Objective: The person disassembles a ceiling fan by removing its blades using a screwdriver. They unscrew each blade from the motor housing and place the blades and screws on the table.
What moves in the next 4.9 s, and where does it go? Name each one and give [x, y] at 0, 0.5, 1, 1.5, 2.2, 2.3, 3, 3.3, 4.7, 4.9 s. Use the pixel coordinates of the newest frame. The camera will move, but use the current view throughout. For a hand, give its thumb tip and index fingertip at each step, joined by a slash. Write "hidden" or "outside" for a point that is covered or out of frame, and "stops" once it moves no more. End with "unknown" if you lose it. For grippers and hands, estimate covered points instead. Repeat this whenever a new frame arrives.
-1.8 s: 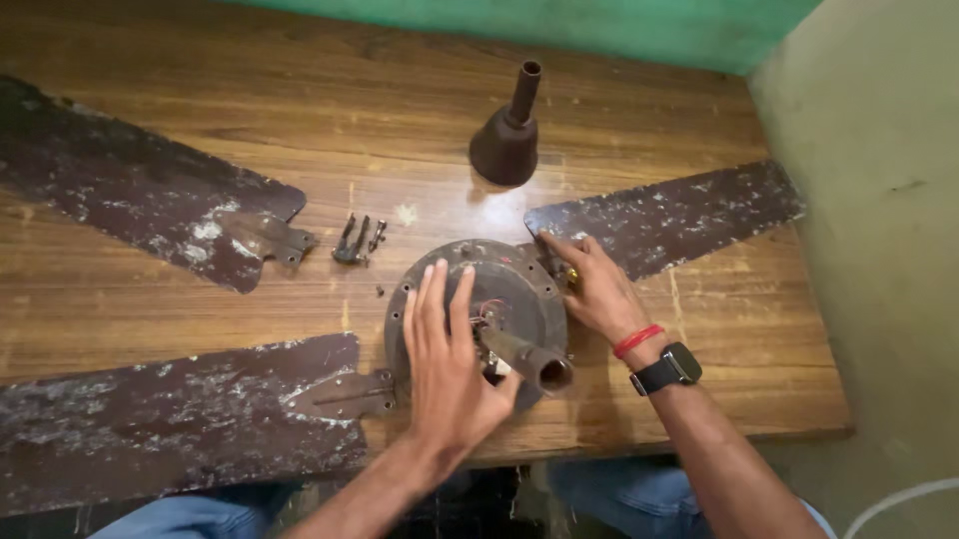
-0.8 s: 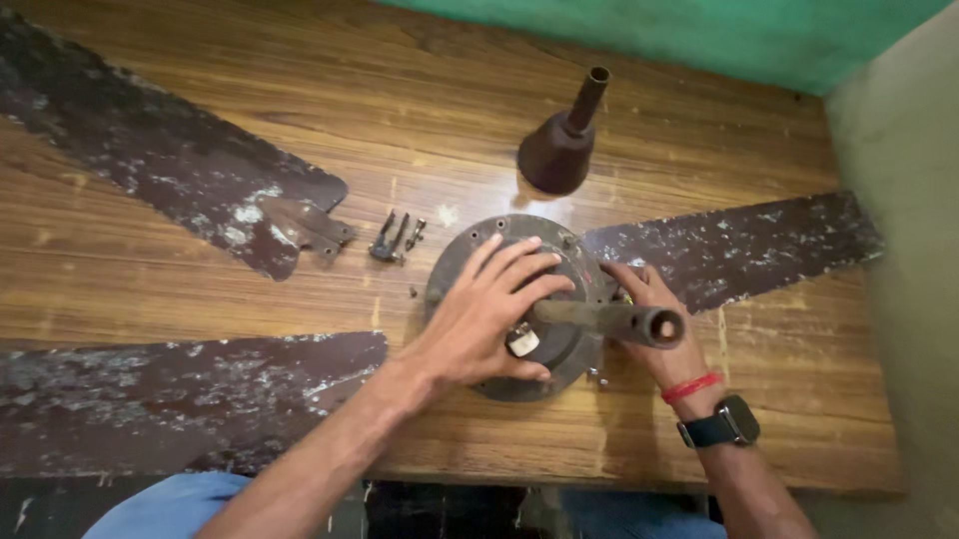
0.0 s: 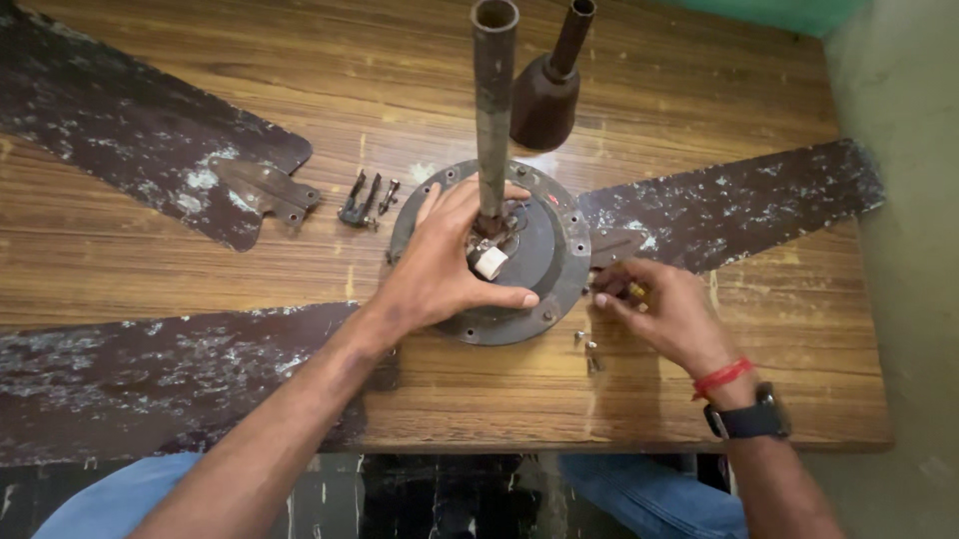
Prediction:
yellow-handled screwdriver: [635, 292] [616, 288] [599, 349] [601, 353] [594, 350] [591, 353] [596, 349] hidden hidden hidden
small silver screw: hidden hidden [563, 346] [544, 359] stops
small silver screw: hidden hidden hidden hidden hidden hidden hidden [571, 379] [562, 347] [561, 344]
right hand: [597, 299]/[600, 283] [586, 292]/[587, 281] [567, 355]/[566, 346] [567, 364]/[571, 342] [571, 355]/[566, 345] [569, 359]/[561, 345] [570, 370]/[573, 349] [567, 383]/[575, 361] [564, 353]/[563, 341] [565, 353]/[558, 341]

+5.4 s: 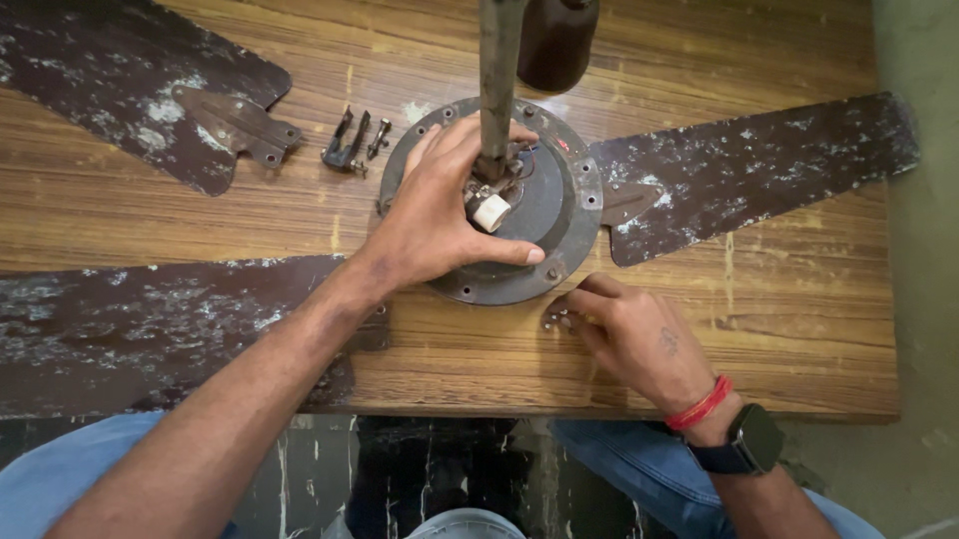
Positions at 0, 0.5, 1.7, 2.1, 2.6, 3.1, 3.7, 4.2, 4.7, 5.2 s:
worn brown fan blade: [746, 171] [746, 171] [746, 171] [746, 171] [746, 171] [746, 171] [746, 171] [746, 171] [766, 177] [767, 171]
yellow-handled screwdriver: hidden hidden hidden hidden [615, 312] [619, 320] [611, 308] [612, 310] [633, 247] [618, 217]
small silver screw: hidden hidden [591, 307] [569, 308] stops
small silver screw: hidden hidden [585, 333] [585, 331] [584, 329] [584, 328] [577, 305] [575, 305] [574, 297] [574, 297]
left hand: [539, 272]/[531, 143] [539, 273]/[530, 143] [537, 275]/[530, 145] [538, 276]/[530, 146] [537, 275]/[529, 147] [536, 274]/[528, 145] [537, 274]/[529, 144] [535, 274]/[528, 145] [540, 274]/[518, 127] [538, 289]/[515, 137]
right hand: [576, 322]/[557, 304] [570, 324]/[566, 309] [602, 317]/[593, 302] [579, 319]/[572, 305] [583, 318]/[581, 304] [588, 340]/[582, 315] [583, 313]/[580, 298] [583, 314]/[580, 301] [607, 248]/[607, 198] [603, 237]/[600, 179]

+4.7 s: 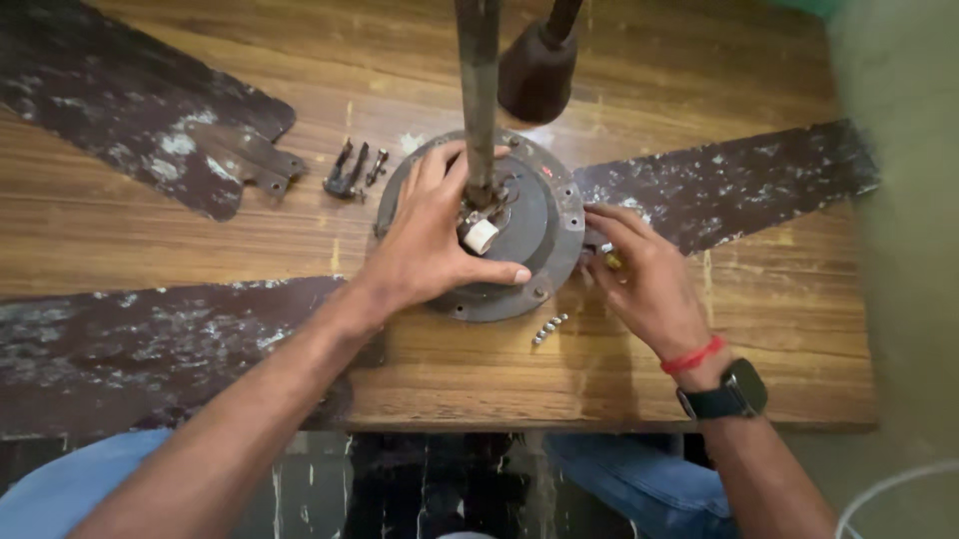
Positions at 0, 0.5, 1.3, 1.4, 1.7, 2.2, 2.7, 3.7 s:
round fan motor housing with downrod: [482, 226] [481, 230] [479, 227] [474, 217] [471, 215] [479, 209] [481, 201] [480, 193]
worn brown fan blade: [722, 192] [726, 186] [728, 171] [726, 171] [720, 211] [729, 210] [732, 218] [745, 236]
yellow-handled screwdriver: [610, 259] [596, 233] hidden hidden hidden [617, 232] [615, 239] [612, 249]
left hand: [524, 287]/[499, 154] [524, 301]/[496, 163] [516, 297]/[530, 177] [512, 288]/[529, 169] [520, 289]/[537, 169] [518, 278]/[525, 151] [499, 270]/[510, 165] [516, 278]/[549, 250]
right hand: [586, 261]/[584, 215] [583, 252]/[578, 198] [588, 230]/[604, 176] [584, 237]/[599, 185] [572, 245]/[585, 195] [581, 234]/[580, 187] [574, 240]/[578, 189] [569, 252]/[580, 195]

